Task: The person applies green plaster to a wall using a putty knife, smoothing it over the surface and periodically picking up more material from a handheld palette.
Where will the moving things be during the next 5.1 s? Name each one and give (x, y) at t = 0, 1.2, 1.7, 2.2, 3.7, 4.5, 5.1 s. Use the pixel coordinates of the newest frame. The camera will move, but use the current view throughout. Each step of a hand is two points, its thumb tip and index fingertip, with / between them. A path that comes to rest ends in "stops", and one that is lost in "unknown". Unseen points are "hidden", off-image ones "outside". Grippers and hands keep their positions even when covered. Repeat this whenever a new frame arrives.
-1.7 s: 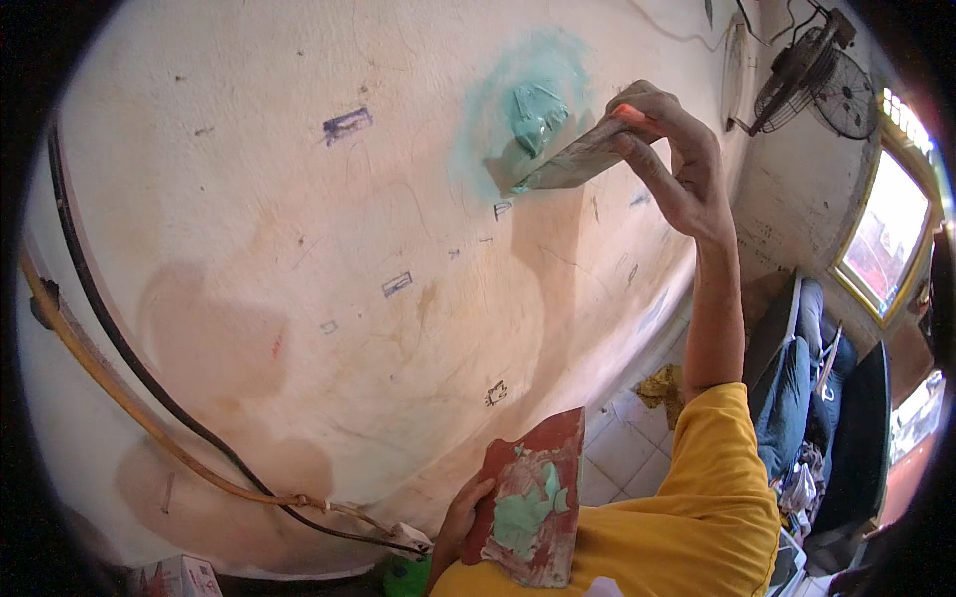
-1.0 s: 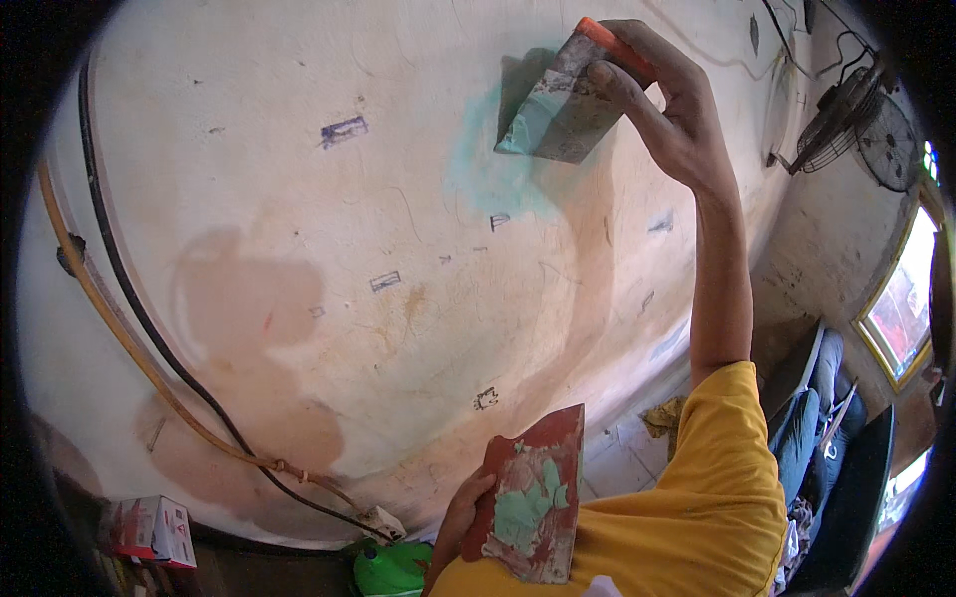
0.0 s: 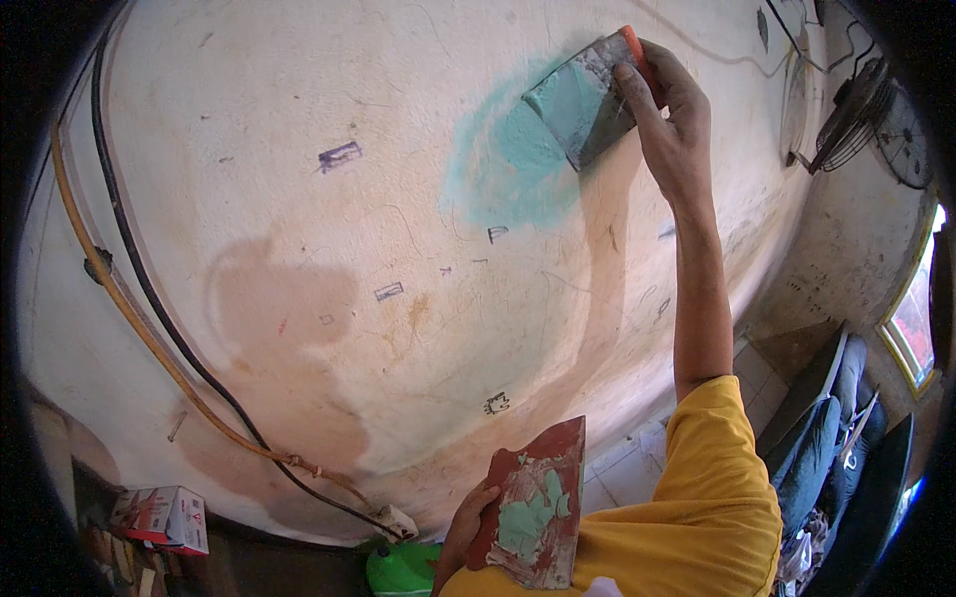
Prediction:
putty knife with orange handle: (589, 99) (558, 149) (500, 198) (508, 276) (572, 126) (589, 112) (632, 114)
red palette with green plaster: (533, 506) hidden hidden (496, 524) (522, 502) (525, 504) (518, 513)
right hand: (623, 67)/(624, 43) (552, 209)/(549, 198) (484, 257)/(478, 236) (536, 324)/(530, 310) (609, 103)/(618, 76) (636, 88)/(647, 84) (692, 97)/(705, 85)

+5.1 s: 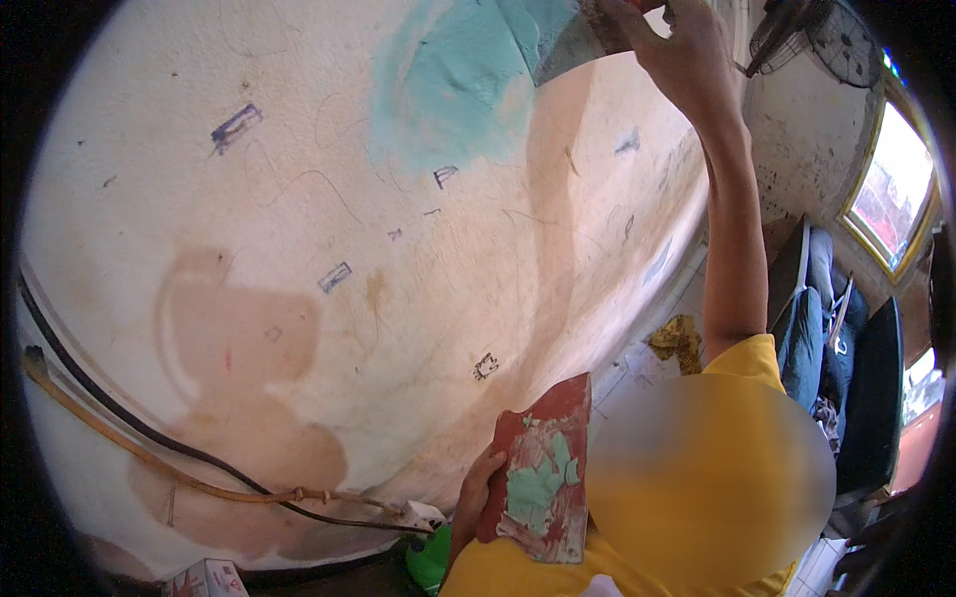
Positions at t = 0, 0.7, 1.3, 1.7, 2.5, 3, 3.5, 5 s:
putty knife with orange handle: (565, 27) (573, 28) (563, 16) (522, 58) (532, 78) (532, 116) (541, 96) (568, 96)
red palette with green plaster: (539, 475) (530, 479) (525, 483) (532, 478) (550, 462) (559, 450) (561, 450) (514, 485)
left hand: (502, 453)/(518, 439) (495, 461)/(510, 445) (490, 466)/(504, 453) (496, 461)/(512, 448) (513, 448)/(526, 434) (523, 440)/(533, 423) (526, 440)/(537, 424) (480, 475)/(490, 459)
right hand: (630, 0)/outside (586, 51)/(600, 21) (587, 42)/(568, 9) (541, 96)/(523, 77) (549, 154)/(531, 129) (546, 183)/(528, 167) (548, 162)/(528, 142) (613, 91)/(602, 77)

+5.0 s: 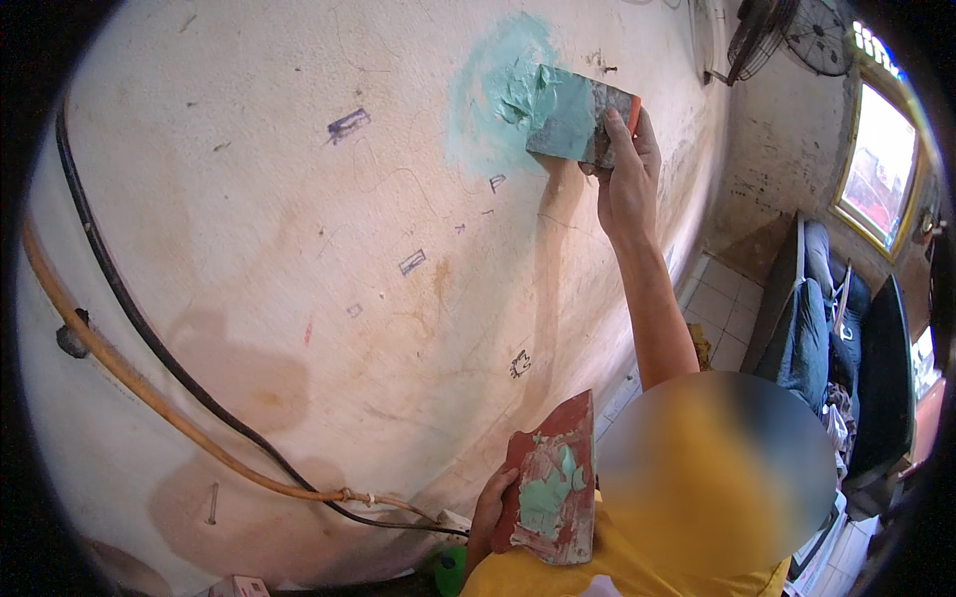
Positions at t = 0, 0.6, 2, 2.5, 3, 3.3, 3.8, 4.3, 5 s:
putty knife with orange handle: (581, 118) (594, 118) (523, 46) (564, 48) (633, 231) (634, 358) (642, 399) (656, 373) (683, 355)
red palette with green plaster: (550, 481) (550, 482) (596, 426) (590, 429) (585, 429) (584, 430) (591, 447) (618, 420) (624, 414)
left hand: (517, 473)/(524, 459) (515, 471)/(525, 462) (559, 425)/(563, 409) (553, 429)/(558, 413) (535, 425)/(541, 408) (540, 423)/(541, 406) (553, 440)/(557, 423) (580, 424)/(570, 410) (595, 426)/(597, 418)
right hand: (617, 111)/(606, 100) (623, 118)/(638, 83) (540, 10)/outside (602, 22)/(586, 2) (656, 210)/(653, 193) (629, 328)/(618, 330) (643, 380)/(644, 377) (651, 350)/(647, 351) (704, 358)/(697, 354)

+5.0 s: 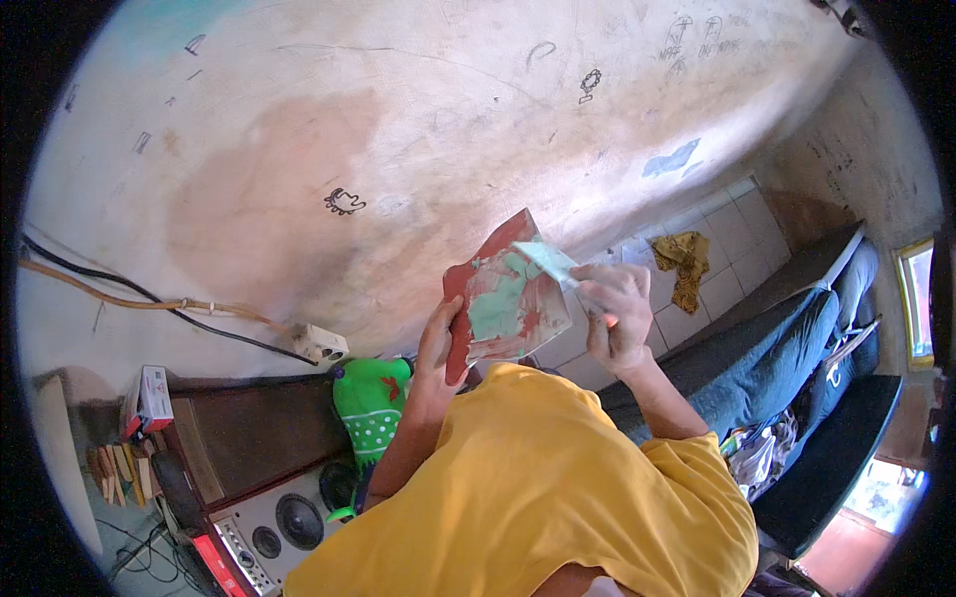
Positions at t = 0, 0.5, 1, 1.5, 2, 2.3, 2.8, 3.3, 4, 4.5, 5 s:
putty knife with orange handle: (562, 273) (588, 309) (621, 177) hidden hidden hidden hidden hidden outside outside outside
red palette with green plaster: (502, 298) (495, 300) (426, 301) (360, 309) (323, 307) (324, 302) (324, 302) (318, 301) (317, 306) (314, 310) (312, 313)
left hand: (456, 296)/(472, 288) (445, 303)/(457, 289) (371, 319)/(379, 294) (306, 348)/(311, 324) (265, 337)/(276, 305) (265, 329)/(278, 298) (266, 330)/(282, 298) (258, 328)/(273, 297) (256, 330)/(269, 298) stops
right hand: (590, 295)/(585, 284) (609, 338)/(602, 321) (648, 188)/(636, 185) unknown

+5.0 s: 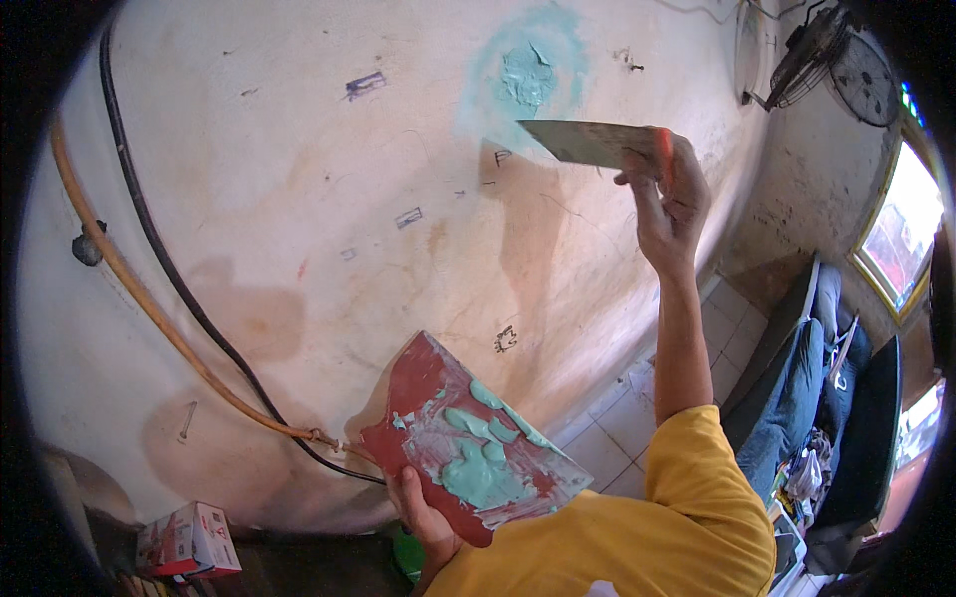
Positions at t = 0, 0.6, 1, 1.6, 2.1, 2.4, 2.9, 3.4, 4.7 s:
putty knife with orange handle: (600, 145) (580, 63) (558, 61) (563, 41) (544, 44) outside (597, 118) (583, 97) (578, 114)
red palette with green plaster: (468, 443) (471, 440) (479, 439) (492, 440) (494, 435) (500, 434) (500, 436) (471, 447) (468, 446)
left hand: (403, 470)/(396, 442) (412, 473)/(402, 447) (424, 474)/(410, 453) (436, 482)/(425, 457) (444, 479)/(426, 456) (450, 477)/(429, 460) (449, 482)/(425, 456) (423, 491)/(400, 465) (419, 480)/(396, 454)
right hand: (627, 155)/(630, 124) (614, 64)/(607, 41) (592, 56)/(585, 40) (599, 29)/(583, 18) (574, 16)/(558, 1) outside (586, 125)/(604, 133) (567, 123)/(584, 107) (530, 145)/(554, 120)

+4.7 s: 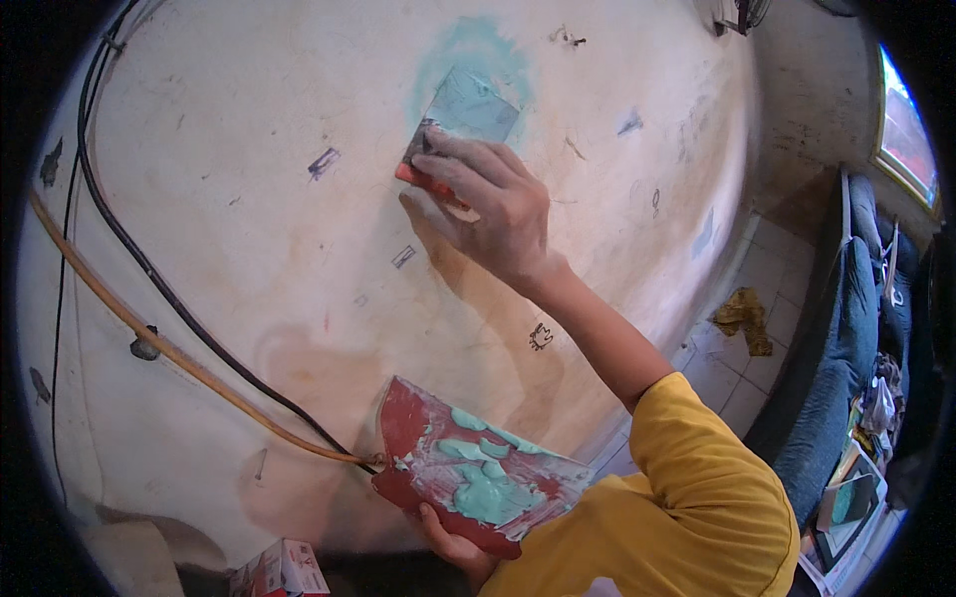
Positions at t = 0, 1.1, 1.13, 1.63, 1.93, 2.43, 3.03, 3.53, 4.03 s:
putty knife with orange handle: (456, 134) (429, 177) (434, 181) (438, 185) (448, 204) (508, 275) (598, 346) (609, 394) (623, 452)
red palette with green plaster: (472, 469) (476, 457) (476, 455) (482, 451) (489, 450) (510, 451) (562, 471) (557, 479) (559, 479)
left hand: (422, 505)/(411, 480) (422, 490)/(412, 464) (422, 489)/(412, 463) (428, 486)/(420, 461) (432, 483)/(432, 457) (444, 476)/(443, 454) (512, 445)/(522, 428) (521, 455)/(533, 438) (522, 462)/(536, 456)
right hand: (421, 189)/(426, 158) (430, 238)/(401, 209) (437, 242)/(407, 213) (469, 250)/(435, 236) (480, 259)/(451, 250) (524, 242)/(489, 205) (583, 332)/(563, 318) (596, 379)/(577, 369) (607, 439)/(589, 427)

